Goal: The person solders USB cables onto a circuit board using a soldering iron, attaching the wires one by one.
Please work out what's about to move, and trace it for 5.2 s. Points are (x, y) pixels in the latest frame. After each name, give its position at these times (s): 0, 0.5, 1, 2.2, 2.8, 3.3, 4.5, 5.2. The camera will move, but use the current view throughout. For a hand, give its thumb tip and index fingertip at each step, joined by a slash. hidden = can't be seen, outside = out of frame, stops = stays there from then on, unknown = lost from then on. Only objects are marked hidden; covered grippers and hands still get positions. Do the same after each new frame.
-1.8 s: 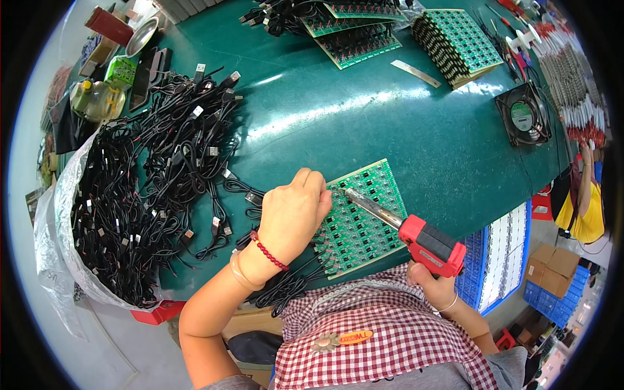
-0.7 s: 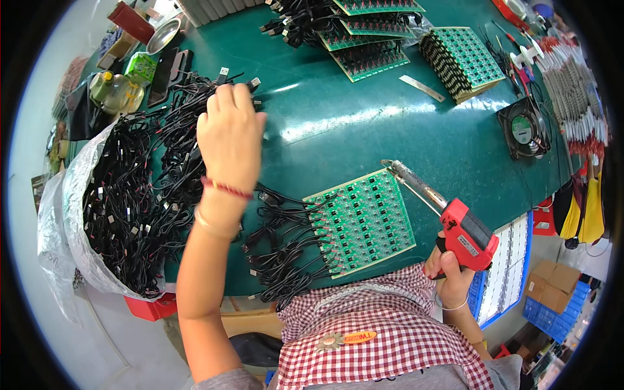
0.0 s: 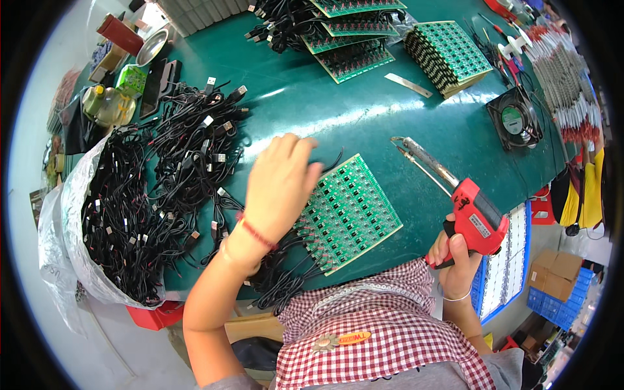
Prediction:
red soldering gun: (473, 210) (443, 184) (404, 191) (379, 195) (445, 211) (433, 234) (427, 239) (423, 245)
black USB cable: (317, 171) (320, 227) (326, 258) (342, 247) (257, 224) stops
left hand: (311, 160)/(309, 143) (339, 219)/(334, 216) (341, 259)/(336, 253) (334, 249)/(333, 255) (307, 209)/(305, 207) (311, 207)/(308, 203) stops
right hand: (457, 234)/(450, 214) (405, 229)/(408, 200) (367, 246)/(366, 235) (352, 250)/(352, 239) (416, 247)/(422, 206) (420, 264)/(419, 257) (412, 268)/(414, 249) (408, 272)/(408, 260)

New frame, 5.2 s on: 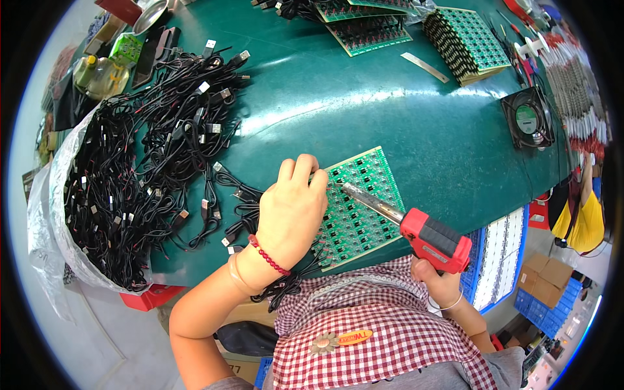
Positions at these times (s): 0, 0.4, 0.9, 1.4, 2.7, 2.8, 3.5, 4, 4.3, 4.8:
red soldering gun: (430, 237) (423, 240) (429, 239) (468, 222) (482, 216) (483, 217) (419, 184) (423, 188) (412, 192) (404, 189)
black USB cable: hidden hidden hidden (214, 76) (281, 195) (282, 196) (318, 242) (336, 256) (357, 259) (337, 250)
left hand: (314, 190)/(316, 183) (317, 193)/(318, 183) (317, 193)/(319, 184) (221, 99)/(211, 92) (295, 189)/(294, 183) (291, 189)/(290, 183) (336, 233)/(329, 231) (357, 254)/(349, 250) (350, 261)/(344, 262) (348, 250)/(341, 250)
right hand: (412, 265)/(413, 252) (405, 267)/(406, 251) (408, 269)/(409, 254) (454, 250)/(445, 223) (465, 244)/(455, 217) (466, 244)/(456, 217) (373, 242)/(381, 203) (371, 251)/(379, 210) (372, 255)/(373, 238) (369, 246)/(373, 231)

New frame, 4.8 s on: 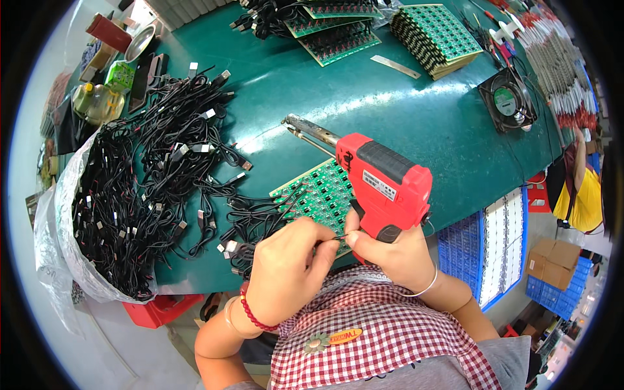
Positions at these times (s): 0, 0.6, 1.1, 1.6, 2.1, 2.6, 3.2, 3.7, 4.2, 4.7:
red soldering gun: (377, 181) (431, 180) (422, 224) (409, 228) (416, 228) (420, 227) (417, 231) (412, 235) (420, 233) (430, 224)
black USB cable: (320, 245) (247, 212) stops
left hand: (331, 244)/(323, 244) (316, 207)/(315, 203) (303, 199)/(304, 183) (300, 198)/(301, 189) (299, 197)/(300, 187) (299, 196)/(300, 184) (304, 198)/(306, 192) stops
right hand: (350, 239)/(352, 224) (404, 216)/(402, 208) (410, 255)/(410, 237) (396, 258)/(401, 242) (401, 259)/(402, 240) (404, 258)/(405, 242) (404, 260)/(404, 241) (399, 263)/(400, 243) (404, 263)/(404, 245) (412, 254)/(414, 244)

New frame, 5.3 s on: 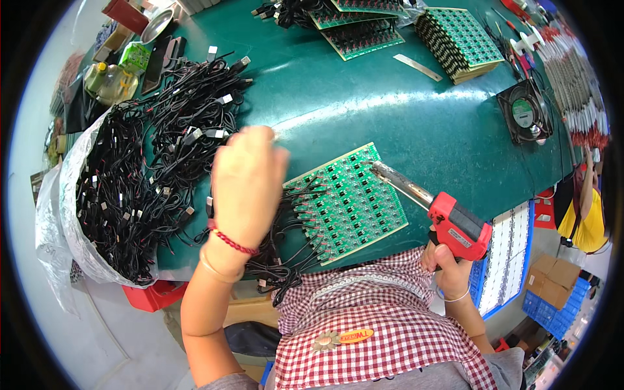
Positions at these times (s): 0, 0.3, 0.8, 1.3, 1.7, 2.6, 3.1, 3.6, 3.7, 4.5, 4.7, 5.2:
red soldering gun: (454, 222) (459, 216) (461, 186) (406, 187) (401, 196) (376, 190) (393, 182) (396, 188) (392, 188) (400, 182) (382, 186) (404, 182)
black USB cable: hidden (246, 121) (325, 202) (336, 244) (367, 246) (321, 248) (325, 239) (351, 245) (346, 247) (350, 232) (354, 230) (338, 246)
left hand: (285, 156)/(271, 148) (247, 134)/(237, 116) (330, 205)/(340, 202) (350, 245)/(349, 231) (361, 255)/(360, 252) (336, 249)/(327, 245) (340, 235)/(332, 235) (336, 253)/(335, 249) (325, 254)/(329, 248) (340, 235)/(331, 237) (342, 239)/(335, 240) (343, 244)/(342, 239)
right hand: (435, 246)/(432, 229) (442, 241)/(438, 220) (422, 223)/(430, 190) (379, 236)/(385, 217) (377, 233)/(401, 195) (356, 237)/(361, 239) (360, 234)/(363, 222) (360, 242)/(365, 234) (353, 249)/(356, 241) (365, 229)/(371, 210) (363, 232)/(371, 205) (370, 232)/(370, 219)

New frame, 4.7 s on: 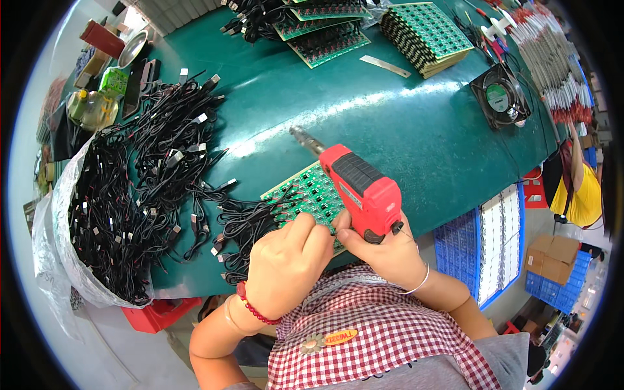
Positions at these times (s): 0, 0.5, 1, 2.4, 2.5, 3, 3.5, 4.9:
red soldering gun: (357, 186) (377, 180) (428, 208) (419, 235) (418, 235) (412, 241) (411, 243) (423, 235)
black USB cable: (333, 232) (319, 249) (237, 213) stops
left hand: (323, 241)/(315, 243) (324, 246)/(321, 241) (298, 207)/(295, 205) (298, 206)/(293, 203) (298, 206)/(293, 203) (300, 206)/(297, 203) stops
right hand: (342, 232)/(348, 206) (348, 232)/(347, 219) (410, 242)/(407, 237) (403, 263)/(402, 255) (404, 264)/(401, 255) (400, 267)/(399, 255) (395, 273)/(396, 258) (407, 262)/(406, 257)

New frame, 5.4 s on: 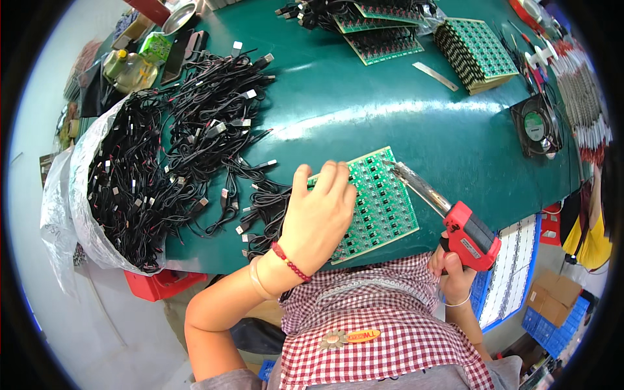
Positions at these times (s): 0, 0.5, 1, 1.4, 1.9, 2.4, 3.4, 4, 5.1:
red soldering gun: (466, 232) (478, 223) (490, 214) (497, 215) (453, 200) (439, 207) (416, 197) (400, 194) (464, 215)
black USB cable: (275, 197) (287, 194) hidden hidden hidden hidden hidden hidden hidden
black USB cable: hidden (254, 103) (291, 174) (311, 187) (354, 232) (353, 251) (363, 255) (352, 245) (281, 200)
left hand: (335, 196)/(336, 189) (258, 118)/(252, 98) (280, 166)/(291, 150) (316, 180)/(313, 174) (359, 218)/(346, 228) (369, 251)/(358, 253) (348, 260)/(345, 265) (364, 242)/(353, 243) (346, 209)/(343, 204)

